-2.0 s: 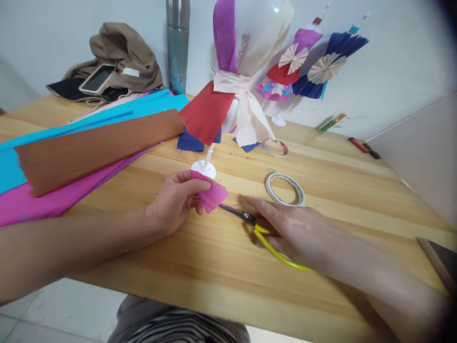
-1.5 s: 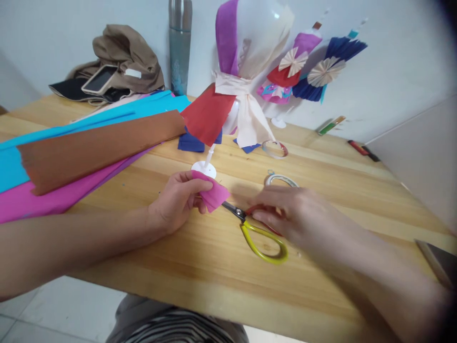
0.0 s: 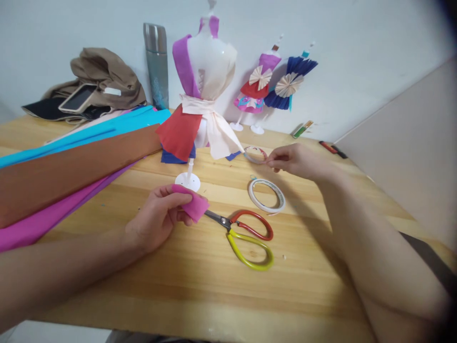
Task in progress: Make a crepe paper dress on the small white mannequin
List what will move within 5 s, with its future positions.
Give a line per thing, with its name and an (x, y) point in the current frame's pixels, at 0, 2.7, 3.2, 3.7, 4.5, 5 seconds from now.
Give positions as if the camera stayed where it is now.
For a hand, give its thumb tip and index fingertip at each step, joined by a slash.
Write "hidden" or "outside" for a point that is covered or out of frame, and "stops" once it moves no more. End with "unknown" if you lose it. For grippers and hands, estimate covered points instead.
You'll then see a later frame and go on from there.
right hand: (269, 162)/(269, 168) (236, 161)/(237, 167) (231, 150)/(232, 146) unknown

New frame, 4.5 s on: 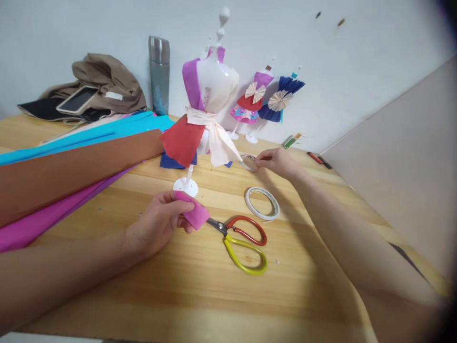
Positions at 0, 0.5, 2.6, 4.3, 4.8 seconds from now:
small pink crepe paper piece: (193, 212) (194, 210) (198, 213) (214, 207) (221, 164)
left hand: (200, 206)/(196, 209) (201, 205)/(197, 208) (209, 209)/(206, 209) (212, 202)/(206, 217) (185, 148)/(171, 169)
right hand: (254, 162)/(255, 165) (242, 162)/(243, 161) unknown

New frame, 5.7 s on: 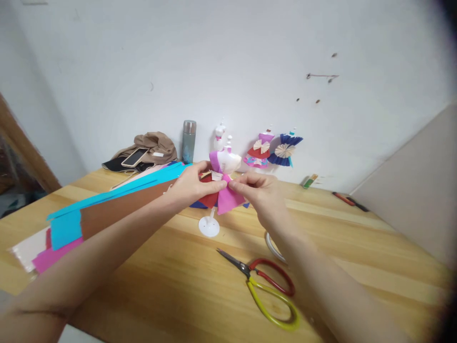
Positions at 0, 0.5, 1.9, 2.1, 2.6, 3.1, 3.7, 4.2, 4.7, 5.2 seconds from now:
small pink crepe paper piece: (228, 196) (229, 196) (225, 197) (224, 197) (221, 195) (221, 205) (240, 183) (236, 190) (225, 196) (237, 191)
left hand: (232, 185)/(225, 170) (235, 182)/(227, 170) (228, 180)/(227, 170) (227, 180)/(227, 170) (229, 181)/(227, 173) (232, 182)/(229, 173) (223, 164)/(223, 177) (211, 184)/(228, 169) (216, 182)/(227, 169) (222, 189)/(232, 172)
right hand: (228, 182)/(232, 189) (227, 182)/(232, 189) (241, 193)/(245, 201) (241, 191)/(244, 200) (228, 194)/(237, 204) (227, 204)/(219, 199) (239, 185)/(240, 189) (239, 191)/(237, 191) (222, 200)/(228, 198) (224, 190)/(233, 194)

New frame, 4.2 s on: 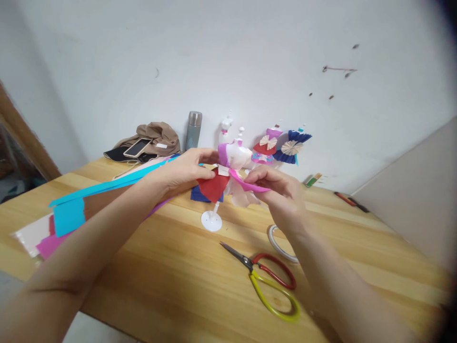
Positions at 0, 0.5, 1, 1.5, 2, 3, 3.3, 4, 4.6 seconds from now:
small pink crepe paper piece: (247, 184) (236, 190) (247, 185) (241, 181) (243, 183) (250, 192) (250, 192) (250, 193) (245, 192)
left hand: (221, 177)/(238, 162) (226, 175)/(238, 162) (231, 182)/(243, 166) (230, 182)/(245, 167) (236, 183)/(248, 170) (233, 180)/(247, 168) (233, 180)/(245, 166) (230, 181)/(244, 168) (239, 176)/(240, 170)
right hand: (249, 185)/(248, 185) (232, 194)/(238, 192) (233, 184)/(243, 189) (242, 181)/(243, 190) (243, 178)/(246, 188) (242, 175)/(249, 185) (243, 176)/(249, 184) (242, 177)/(249, 185) (240, 178)/(245, 186)

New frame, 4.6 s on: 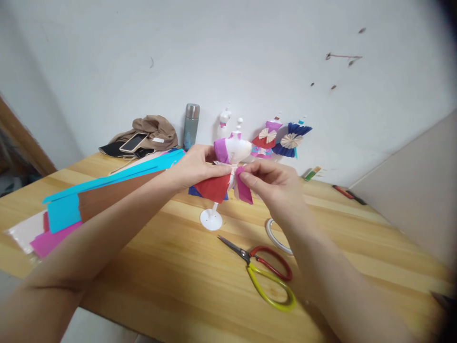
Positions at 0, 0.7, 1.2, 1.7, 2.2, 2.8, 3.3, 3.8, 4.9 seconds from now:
small pink crepe paper piece: (243, 186) (197, 245) (204, 249) stops
small white mannequin in red, purple and cream paper dress: (226, 169) (224, 166) (216, 157) (205, 162) (211, 193) (202, 193) (198, 194) (204, 194) (204, 192)
left hand: (237, 170)/(237, 163) (232, 169)/(232, 164) (221, 154)/(219, 154) (208, 148)/(203, 162) (211, 197)/(216, 198) (209, 196)/(209, 193) (207, 196)/(208, 193) (197, 180)/(211, 191) (203, 185)/(207, 193)
right hand: (237, 172)/(242, 180) (197, 247)/(203, 256) (210, 212)/(213, 210) (220, 220)/(225, 223) (233, 259)/(244, 264) (219, 256)/(233, 263) (226, 206)/(224, 210) (223, 190)/(217, 191) (207, 185)/(211, 191)

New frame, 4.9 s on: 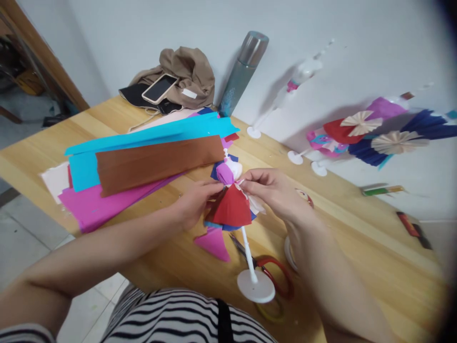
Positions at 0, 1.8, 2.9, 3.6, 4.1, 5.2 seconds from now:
small white mannequin in red, purple and cream paper dress: (231, 191) (222, 202) (230, 193) stops
left hand: (233, 185)/(234, 191) (230, 200)/(226, 191) (239, 198)/(233, 193) stops
right hand: (238, 185)/(240, 191) (192, 179)/(194, 188) (252, 182)/(254, 188) (242, 183)/(242, 191) (241, 183)/(241, 189) (242, 190)/(234, 198)

